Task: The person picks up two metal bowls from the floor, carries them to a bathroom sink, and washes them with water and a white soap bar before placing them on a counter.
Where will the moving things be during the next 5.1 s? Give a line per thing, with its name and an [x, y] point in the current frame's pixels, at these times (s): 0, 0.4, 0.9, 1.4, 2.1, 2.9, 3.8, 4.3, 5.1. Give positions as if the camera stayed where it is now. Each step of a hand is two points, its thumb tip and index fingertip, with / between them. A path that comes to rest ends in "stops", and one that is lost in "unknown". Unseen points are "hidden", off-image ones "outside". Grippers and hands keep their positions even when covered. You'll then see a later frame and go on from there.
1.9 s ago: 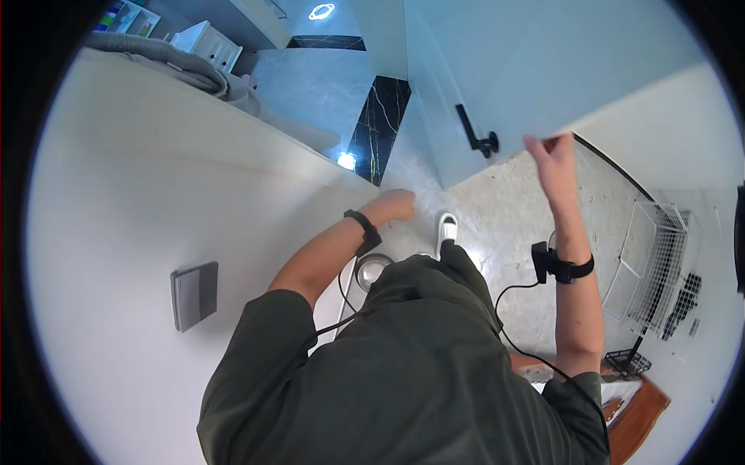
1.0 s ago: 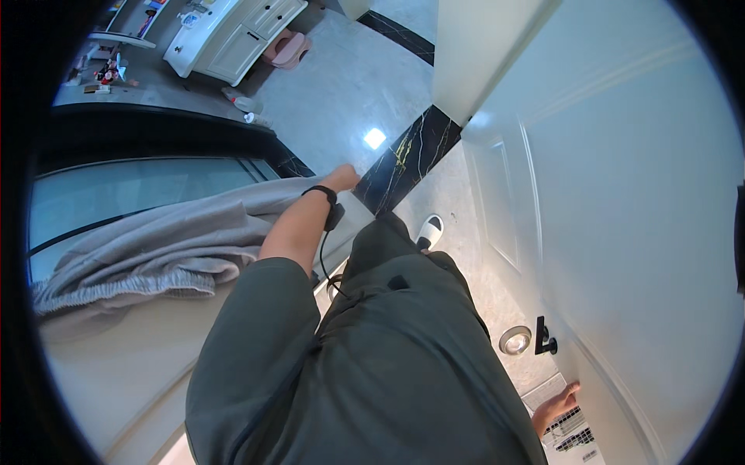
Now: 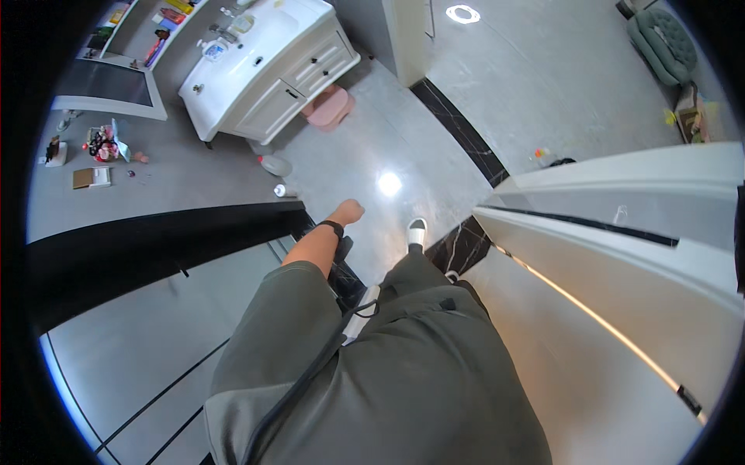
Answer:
white door with black handle: [576, 366] [584, 333] [554, 198] [554, 198] [554, 198] [554, 198] [554, 198] [554, 198] [529, 460]
left hand: [362, 210]/[357, 216] [355, 183]/[352, 185] [370, 129]/[365, 129] [318, 123]/[311, 131] [318, 121]/[318, 127] [334, 81]/[328, 89] [453, 21]/[450, 22] [493, 113]/[496, 118] [449, 421]/[451, 434]
right hand: [544, 372]/[548, 370] [527, 278]/[530, 275] [489, 202]/[490, 201] [467, 163]/[468, 163] [453, 127]/[454, 129] [471, 209]/[469, 211] [313, 201]/[312, 203] [427, 420]/[404, 443] [415, 428]/[415, 427]

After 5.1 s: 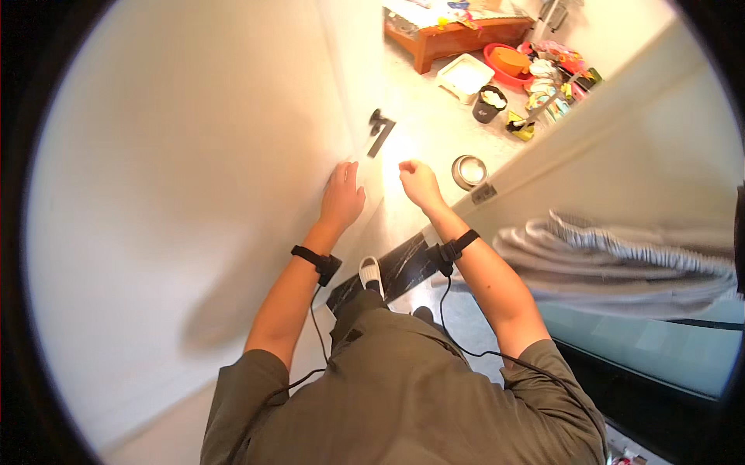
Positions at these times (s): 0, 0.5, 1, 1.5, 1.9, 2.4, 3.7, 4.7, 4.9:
white door with black handle: [244, 198] [217, 165] [249, 245] [331, 312] stops
steel bowl with black rim: hidden [318, 89] [318, 89] [318, 89] [318, 89] [322, 100] [358, 117] [362, 111] [365, 111]
steel bowl with black rim: [469, 172] [469, 172] [469, 172] [469, 172] [469, 172] [469, 172] [479, 170] [452, 164] [435, 149]
left hand: [360, 187]/[355, 165] [341, 138]/[326, 132] [317, 177]/[308, 184] [330, 108]/[327, 115] [324, 120]/[321, 122] [313, 122]/[315, 126] [336, 137]/[337, 135] [342, 117]/[340, 119] [344, 121]/[342, 123]
right hand: [402, 173]/[400, 165] [425, 156]/[427, 159] [442, 135]/[442, 136] [493, 159]/[495, 162] [490, 169]/[491, 171] [486, 187]/[488, 189] [473, 189]/[471, 194] [455, 181]/[453, 185] [441, 166]/[440, 170]

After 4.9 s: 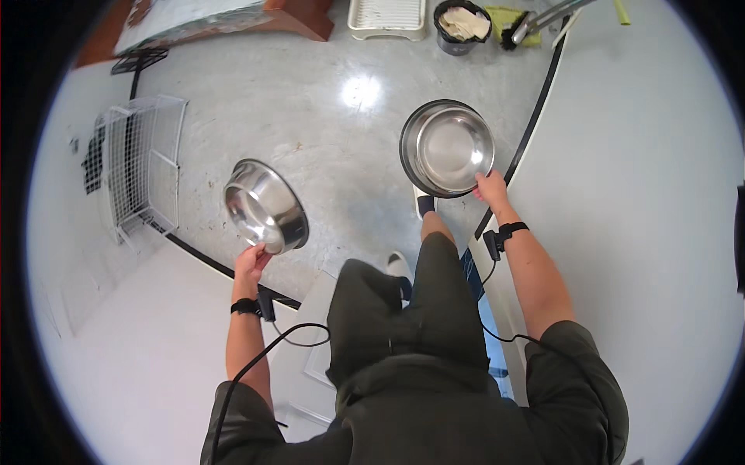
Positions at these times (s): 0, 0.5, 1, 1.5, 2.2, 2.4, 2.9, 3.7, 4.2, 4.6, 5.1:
white door with black handle: [305, 360] [305, 360] [305, 360] [305, 360] [305, 360] [305, 360] [305, 360] [305, 360] [305, 360] [305, 360] [157, 391]
steel bowl with black rim: [265, 207] [265, 199] [242, 215] [244, 225] [313, 217] [404, 226] [565, 199] [574, 174] [573, 160] stops
steel bowl with black rim: [448, 148] [383, 135] [358, 171] [364, 230] [554, 271] [636, 299] [681, 325] stops
left hand: [261, 244]/[263, 243] [285, 235]/[287, 234] [282, 242]/[285, 240] [280, 257]/[283, 255] [298, 245]/[301, 243] [355, 242]/[356, 241] [517, 194]/[516, 197] [548, 174]/[542, 170] [478, 175]/[476, 170] [227, 285]/[231, 283] [137, 278]/[140, 286]
right hand: [479, 174]/[479, 181] [428, 154]/[427, 166] [399, 166]/[403, 177] [412, 217]/[432, 202] [568, 291]/[566, 293] [625, 318]/[616, 324] [663, 341]/[660, 346] [661, 376]/[658, 374] [622, 338]/[617, 334] [646, 271]/[638, 253] [618, 181]/[610, 163]

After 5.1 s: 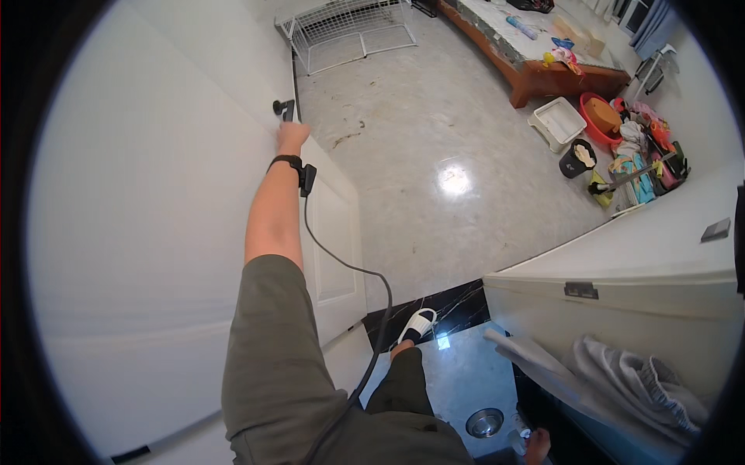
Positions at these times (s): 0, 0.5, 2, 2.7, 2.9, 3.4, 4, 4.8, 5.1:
white door with black handle: [209, 232] [209, 158] [491, 445] outside outside hidden hidden hidden hidden
left hand: [300, 128]/[283, 127] [375, 134]/[346, 126] [466, 289]/[470, 279] [488, 417]/[483, 405] [485, 456]/[481, 448] [507, 464]/[507, 458] outside outside outside
right hand: [534, 436]/[534, 431] [495, 457]/[497, 457] outside outside outside outside outside outside outside

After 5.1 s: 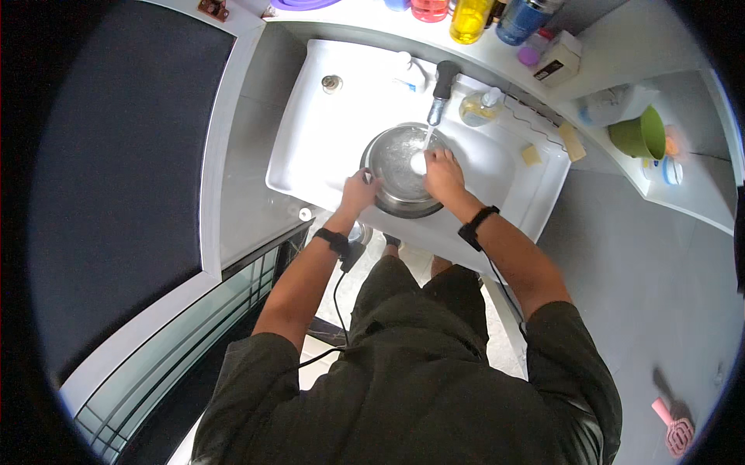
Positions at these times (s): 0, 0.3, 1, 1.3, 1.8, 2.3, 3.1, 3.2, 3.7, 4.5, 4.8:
steel bowl with black rim: [406, 170] [412, 169] [414, 172] [427, 182] [423, 180] [403, 160] stops
white soap bar: [423, 163] [402, 157] [402, 182] [443, 170] [463, 174] [432, 177] [436, 179] [439, 158] [433, 168] [404, 173] [434, 162]
left hand: [380, 180]/[371, 177] [384, 179]/[368, 168] [385, 181]/[370, 169] [384, 183]/[376, 170] [427, 222]/[430, 213] [387, 193]/[393, 191] [418, 213]/[418, 208] [425, 207]/[425, 201] [422, 206]/[422, 200] [423, 208]/[426, 200] [416, 209]/[422, 195]
right hand: [430, 174]/[428, 157] [407, 169]/[411, 154] [410, 192]/[404, 173] [453, 172]/[450, 161] [472, 186]/[467, 167] [438, 183]/[438, 178] [445, 181]/[443, 177] [446, 162]/[443, 157] [442, 174]/[439, 165] [406, 186]/[404, 164] [440, 175]/[440, 154]

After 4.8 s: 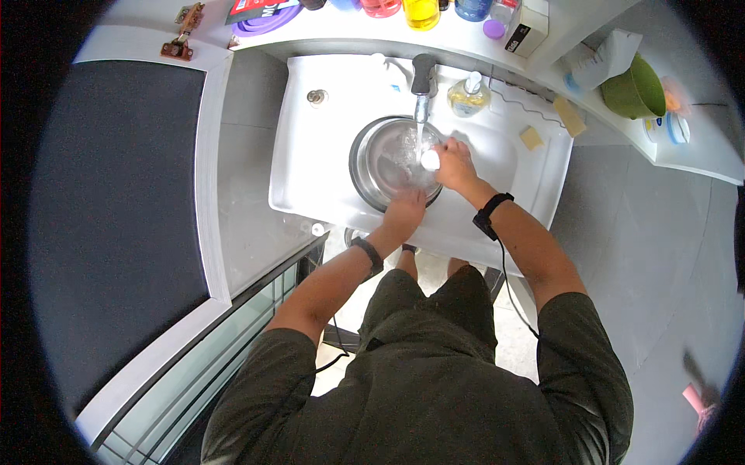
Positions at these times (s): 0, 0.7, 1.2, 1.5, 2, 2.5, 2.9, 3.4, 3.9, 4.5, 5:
steel bowl with black rim: [397, 163] [409, 179] [410, 174] [407, 179] [430, 180] [433, 181] [431, 183] [424, 180] [426, 179] [404, 190] [391, 179]
white soap bar: [432, 160] [438, 188] [408, 150] [420, 177] [434, 192] [433, 192] [438, 153] [446, 188] [425, 153] [412, 138] hidden
left hand: [420, 210]/[424, 195] [393, 215]/[400, 207] [416, 220]/[423, 200] [427, 219]/[430, 200] [410, 212]/[410, 207] [425, 224]/[423, 216] [426, 225]/[424, 217] [423, 224]/[421, 218] [422, 223]/[420, 214] [386, 206]/[388, 195] [369, 189]/[371, 175]
right hand: [439, 173]/[437, 152] [440, 200]/[450, 182] [411, 164]/[423, 153] [428, 191]/[429, 175] [440, 205]/[448, 194] [432, 202]/[440, 195] [447, 157]/[445, 152] [454, 187]/[459, 185] [435, 161]/[430, 152] [406, 156]/[401, 122] [416, 126]/[406, 110]

